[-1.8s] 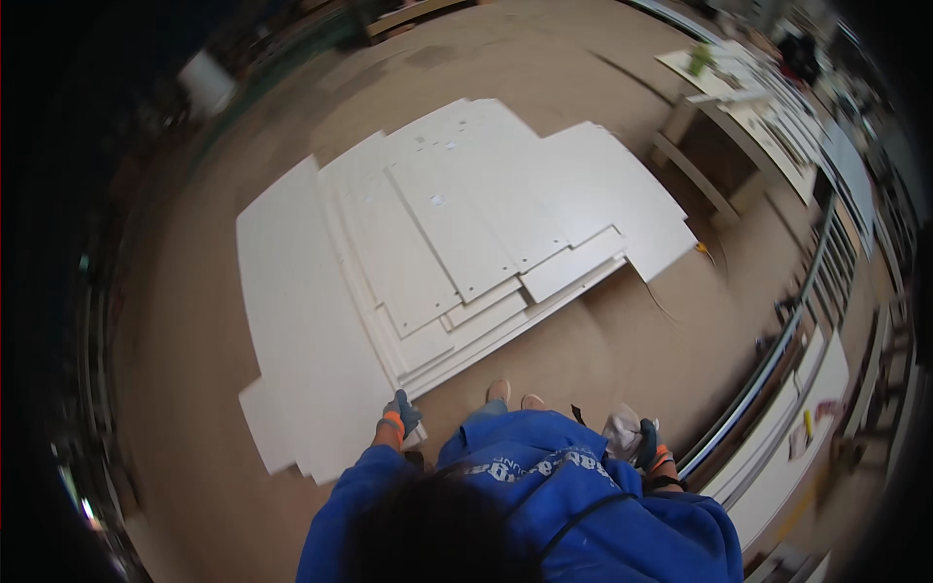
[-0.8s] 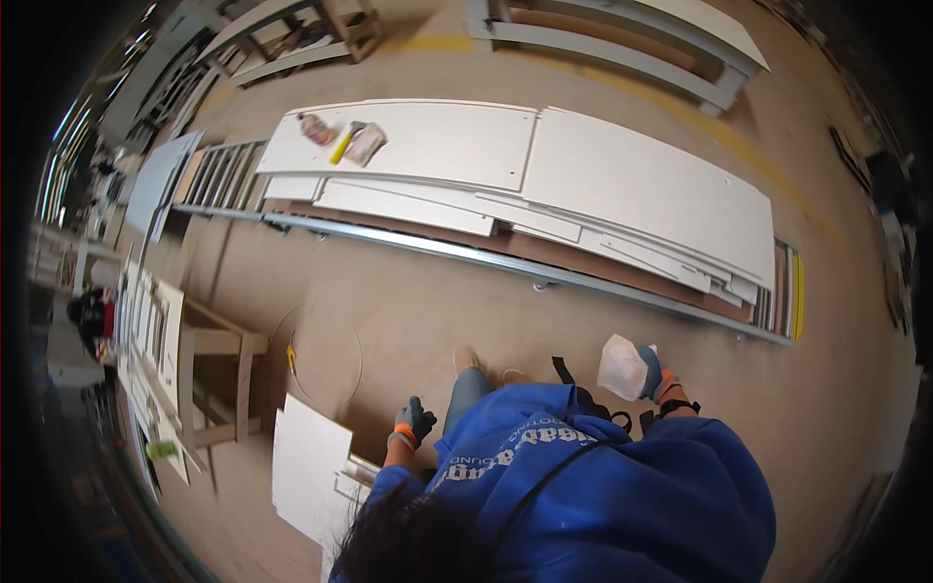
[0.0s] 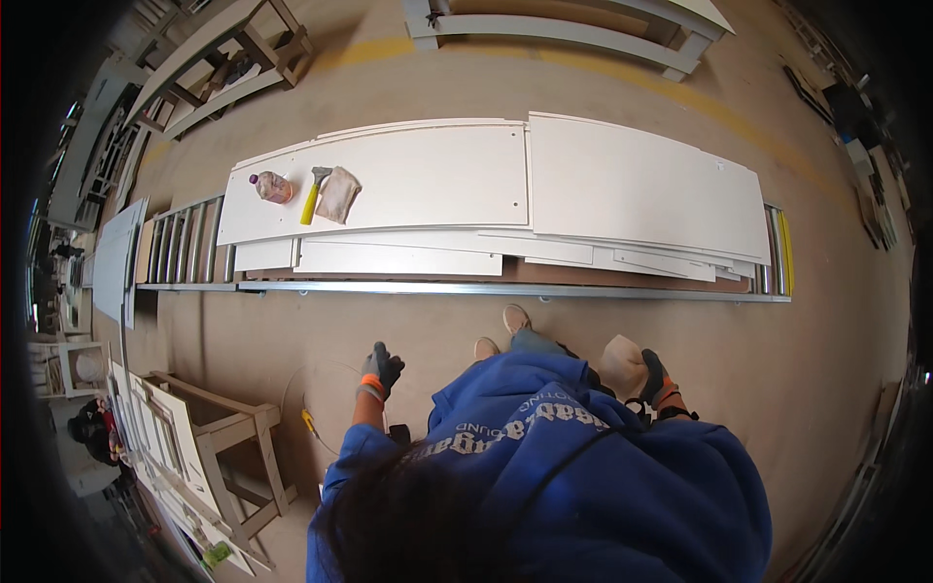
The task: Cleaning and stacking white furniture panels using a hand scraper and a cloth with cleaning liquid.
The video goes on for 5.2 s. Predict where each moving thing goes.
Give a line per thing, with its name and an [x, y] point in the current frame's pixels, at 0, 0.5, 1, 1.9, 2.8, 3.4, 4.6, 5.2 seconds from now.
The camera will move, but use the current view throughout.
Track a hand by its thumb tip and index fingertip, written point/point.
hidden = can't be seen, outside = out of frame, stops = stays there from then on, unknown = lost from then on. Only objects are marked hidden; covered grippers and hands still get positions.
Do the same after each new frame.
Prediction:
white cloth: [622, 366] [631, 346] [485, 494] [621, 461] [712, 352] [688, 258] [633, 299] [690, 407]
stained beige cloth: [338, 194] [338, 194] [338, 194] [338, 194] [338, 194] [338, 194] [369, 170] [463, 191]
left hand: [393, 345]/[401, 349] [417, 208]/[423, 218] [577, 206]/[572, 218] [475, 271]/[464, 266] [527, 262]/[490, 258] [414, 320]/[390, 356] [363, 170]/[361, 163] [441, 204]/[445, 202]
right hand: [651, 350]/[632, 355] [668, 369]/[653, 354] [500, 524]/[504, 508] [642, 482]/[632, 459] [740, 343]/[721, 338] [713, 238]/[695, 239] [666, 277]/[641, 279] [719, 408]/[700, 399]

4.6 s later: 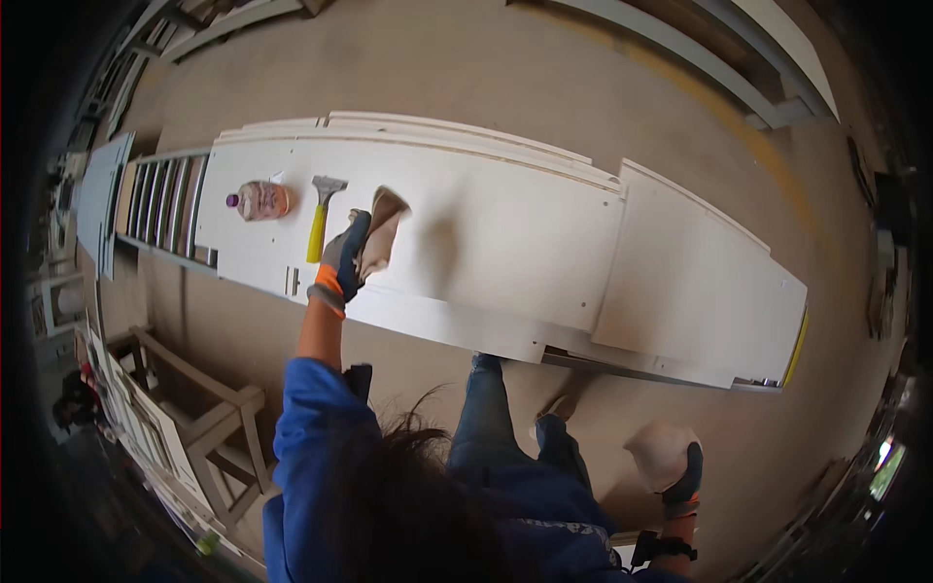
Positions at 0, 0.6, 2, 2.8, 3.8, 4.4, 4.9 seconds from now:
white cloth: [659, 455] [666, 505] [709, 453] [740, 433] [750, 428] [771, 392] [736, 367]
stained beige cloth: [382, 230] [524, 303] [664, 259] [759, 284] [762, 287] [763, 301] [620, 272]
left hand: [374, 240]/[371, 221] [484, 321]/[489, 311] [669, 259]/[664, 228] [761, 260]/[764, 241] [765, 270]/[770, 250] [771, 312]/[771, 285] [624, 265]/[603, 246]
right hand: [696, 446]/[673, 435] [689, 513]/[677, 498] [731, 449]/[717, 445] [756, 434]/[743, 428] [763, 428]/[752, 422] [778, 389]/[768, 380] [738, 360]/[734, 350]

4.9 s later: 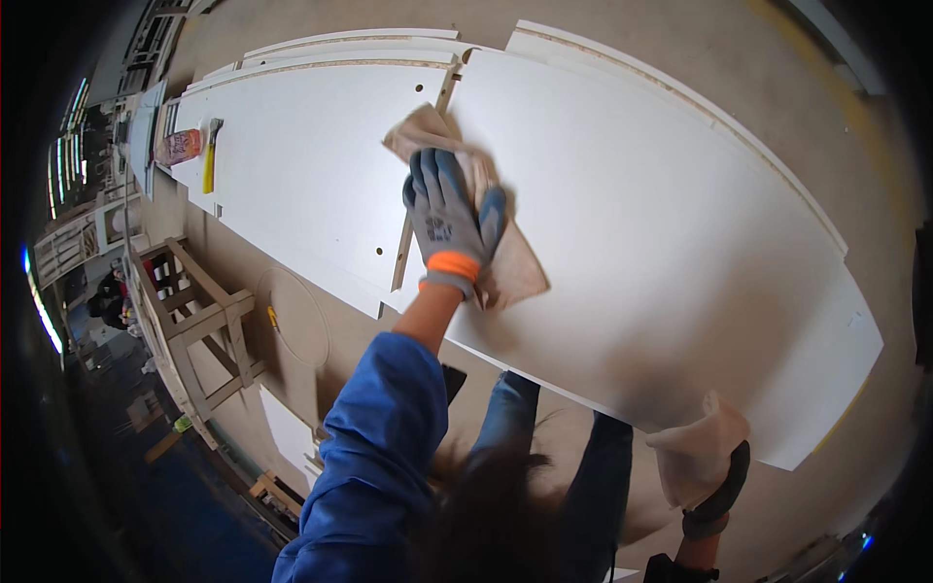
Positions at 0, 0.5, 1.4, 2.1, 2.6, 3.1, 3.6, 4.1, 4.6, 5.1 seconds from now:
white cloth: [697, 452] [668, 469] [697, 513] [677, 537] [686, 547] [680, 548] [658, 541] [600, 556] [446, 529] [248, 475]
stained beige cloth: [474, 204] [472, 282] [538, 221] [536, 274] [742, 370] [779, 408] [646, 347] [312, 348] [391, 469] [336, 419]
left hand: [493, 193]/[443, 157] [479, 274]/[428, 244] [589, 190]/[542, 153] [596, 266]/[556, 230] [749, 421]/[774, 404] [776, 462]/[798, 453] [636, 400]/[675, 390] [282, 357]/[287, 339] [353, 474]/[354, 477] [293, 421]/[301, 423]
right hand: [706, 442]/[715, 415] [716, 462]/[694, 431] [734, 520]/[727, 495] [697, 552]/[695, 532] [698, 564]/[699, 546] [687, 563]/[689, 545] [674, 558]/[676, 537] [655, 579]/[638, 539] [489, 577]/[440, 488] [225, 465]/[224, 438]

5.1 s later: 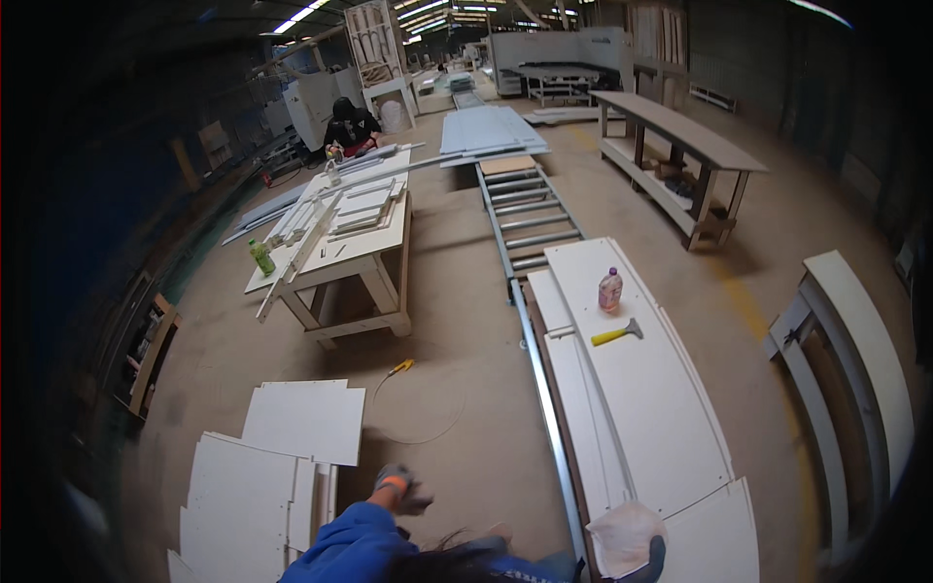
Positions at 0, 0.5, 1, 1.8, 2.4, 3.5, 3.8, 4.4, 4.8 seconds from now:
white cloth: [624, 538] [673, 506] [644, 521] [637, 434] [644, 428] [584, 525] [591, 519] [603, 508] [593, 515]
stained beige cloth: [413, 500] [622, 396] [656, 404] stops
plastic bottle with purple cap: [611, 291] [611, 291] [611, 291] [600, 290] [653, 333] [691, 463] [691, 449] [645, 404] [600, 289]
left hand: [415, 473]/[405, 477] [636, 374]/[632, 356] [582, 328]/[554, 321] [600, 298]/[591, 293] [633, 357]/[655, 335] [662, 468]/[672, 499] [666, 457]/[679, 483] [621, 417]/[651, 393] [600, 301]/[580, 294]
right hand: [652, 526]/[627, 510] [705, 514]/[688, 494] [671, 536]/[663, 522] [665, 444]/[663, 444] [654, 440]/[659, 443] [590, 543]/[626, 525] [584, 504]/[624, 511] [627, 547]/[634, 517] [617, 541]/[617, 528]

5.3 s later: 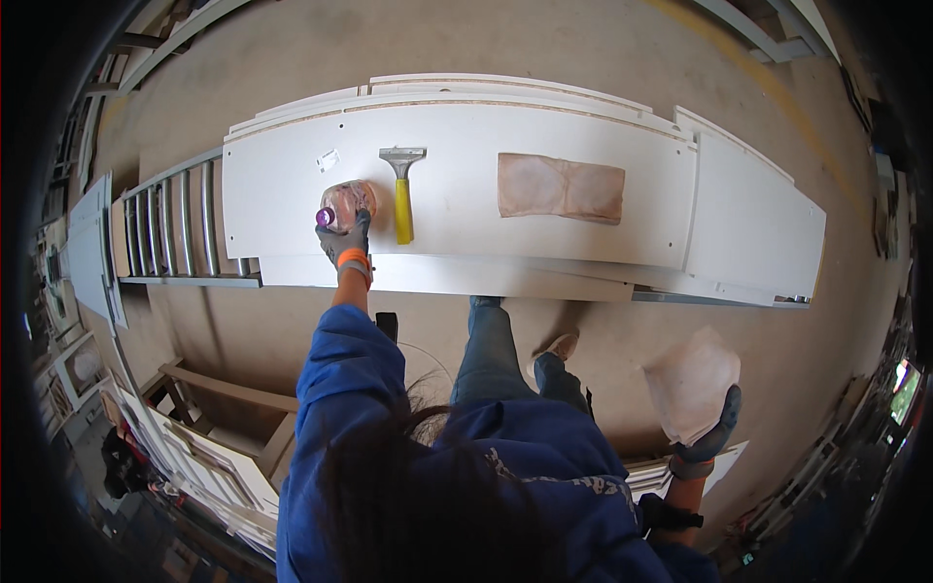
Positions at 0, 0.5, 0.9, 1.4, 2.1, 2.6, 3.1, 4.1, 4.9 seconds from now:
white cloth: [690, 385] [700, 423] [684, 473] [736, 444] [793, 338] [813, 225] [816, 213] [790, 192] [749, 166]
left hand: [365, 212]/[326, 215] [445, 283]/[432, 290] [607, 318]/[592, 308] [642, 294]/[626, 283] [779, 227]/[784, 203] [781, 230]/[788, 210] [780, 235]/[788, 211] [784, 239]/[779, 219] [692, 229]/[688, 209]
right hand: [736, 395]/[718, 368] [731, 442]/[726, 413] [697, 490]/[699, 468] [745, 460]/[743, 440] [799, 337]/[791, 330] [805, 217]/[815, 220] [808, 207]/[816, 207] [783, 193]/[783, 178] [738, 178]/[747, 156]

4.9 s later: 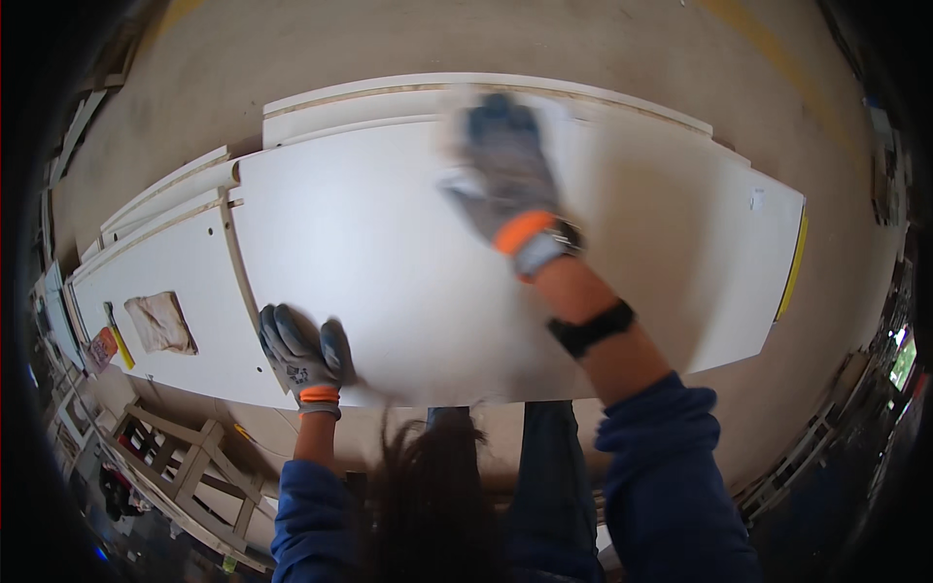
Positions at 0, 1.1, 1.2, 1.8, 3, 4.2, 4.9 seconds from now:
white cloth: [503, 134] [294, 151] [284, 170] [336, 359] [446, 374] [694, 360] [747, 308]
left hand: [328, 323]/[283, 305] [353, 318]/[305, 293] [354, 316]/[305, 291] [354, 433]/[324, 420] [322, 400]/[334, 386] [635, 334]/[656, 309] [656, 306]/[674, 265]
right hand: [461, 176]/[490, 112] [287, 211]/[280, 159] [272, 229]/[259, 181] [347, 403]/[315, 380] [445, 405]/[428, 368] [668, 380]/[691, 354] [716, 322]/[744, 292]

